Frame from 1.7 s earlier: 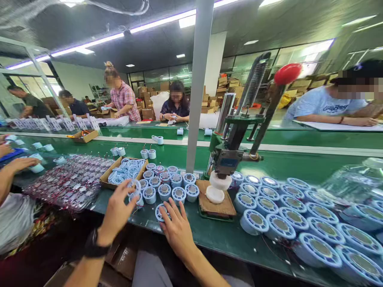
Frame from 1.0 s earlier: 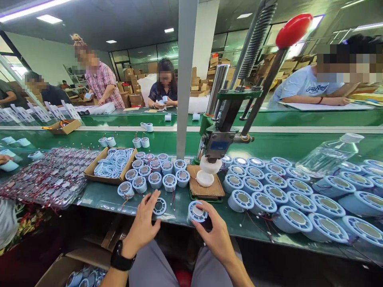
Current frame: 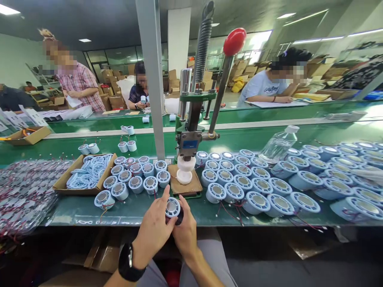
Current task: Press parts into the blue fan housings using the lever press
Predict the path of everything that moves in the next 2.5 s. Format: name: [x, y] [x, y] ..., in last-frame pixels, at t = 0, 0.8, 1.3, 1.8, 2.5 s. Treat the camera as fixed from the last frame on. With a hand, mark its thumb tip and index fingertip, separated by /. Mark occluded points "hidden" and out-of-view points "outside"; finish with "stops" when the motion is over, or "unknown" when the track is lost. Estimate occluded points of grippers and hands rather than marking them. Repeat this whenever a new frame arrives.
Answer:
press lever with red knob: [223, 84] [223, 84] [219, 89] [242, 138] [217, 90]
blue slotted plastic ring: [172, 207] [171, 194] hidden hidden [136, 200]
blue fan housing: [172, 210] [171, 197] [184, 173] [185, 172] [136, 203]
left hand: [170, 216]/[170, 186] [174, 201]/[171, 185] [191, 177]/[187, 162] [191, 176]/[175, 157] [137, 208]/[130, 195]
right hand: [172, 213]/[179, 196] [200, 164]/[197, 141] outside/[220, 45] [262, 111]/[254, 105] [150, 196]/[144, 181]

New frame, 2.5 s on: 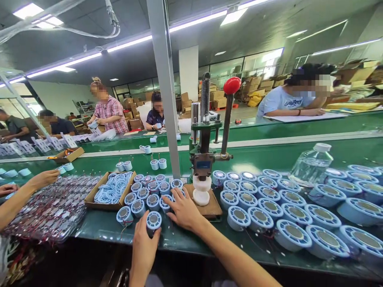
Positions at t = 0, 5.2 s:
right hand: [167, 216]/[162, 199] [228, 225]/[218, 210]

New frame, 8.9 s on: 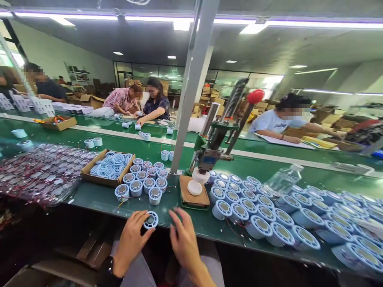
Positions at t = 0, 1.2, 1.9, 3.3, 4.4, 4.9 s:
blue slotted plastic ring: [151, 219] [183, 209] [182, 209] hidden hidden hidden
blue fan housing: hidden [183, 212] [182, 212] [198, 182] hidden hidden
left hand: [152, 224]/[151, 214] [182, 216]/[185, 194] [182, 217]/[182, 198] [202, 183]/[198, 175] unknown
right hand: [177, 224]/[170, 211] [184, 220]/[188, 199] [185, 223]/[183, 202] [268, 82]/[258, 88] [217, 139]/[219, 138] [210, 145]/[211, 145]

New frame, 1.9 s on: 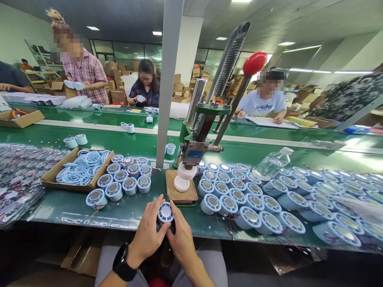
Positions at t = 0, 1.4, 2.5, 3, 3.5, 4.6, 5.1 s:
blue fan housing: [165, 215] [183, 179] hidden hidden [181, 182] stops
blue slotted plastic ring: hidden hidden hidden hidden hidden [143, 222] [136, 218]
left hand: [166, 221]/[165, 199] [187, 180]/[183, 170] unknown
right hand: [171, 225]/[168, 202] [265, 43]/[250, 54] [205, 127]/[206, 125] [197, 134]/[199, 133] [204, 145]/[202, 146] unknown

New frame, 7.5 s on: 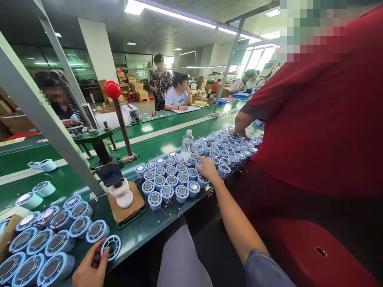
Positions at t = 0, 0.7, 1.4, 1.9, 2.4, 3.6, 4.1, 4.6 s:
blue slotted plastic ring: [111, 248] [96, 264] [93, 265] [91, 267] [92, 269] outside outside outside
blue fan housing: hidden [27, 202] [34, 203] [55, 198] [87, 215] [96, 201] stops
left hand: [107, 248]/[103, 242] [90, 264]/[95, 255] unknown
right hand: [195, 164]/[197, 160] [143, 209]/[141, 202] [34, 206]/[38, 196] [50, 209]/[50, 193] [91, 226]/[83, 213] outside [96, 249]/[92, 284] [95, 255]/[96, 275]

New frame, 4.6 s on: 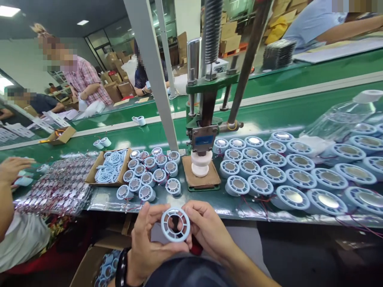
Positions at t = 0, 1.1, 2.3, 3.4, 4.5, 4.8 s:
press lever with red knob: [247, 60] [247, 60] [247, 60] [247, 60] [239, 75] [272, 157]
blue slotted plastic ring: [175, 225] [171, 228] [177, 201] [184, 200] hidden hidden
blue fan housing: [173, 187] [173, 187] [214, 205] [184, 204] [200, 167] [201, 165]
left hand: [184, 247]/[144, 202] [172, 213]/[170, 212] [178, 207]/[175, 191] [183, 208]/[175, 185] [205, 169]/[201, 156] [206, 173]/[191, 150]
right hand: [186, 208]/[181, 219] [177, 213]/[173, 221] [210, 212]/[209, 199] [186, 208]/[189, 187] outside [329, 231]/[286, 213]

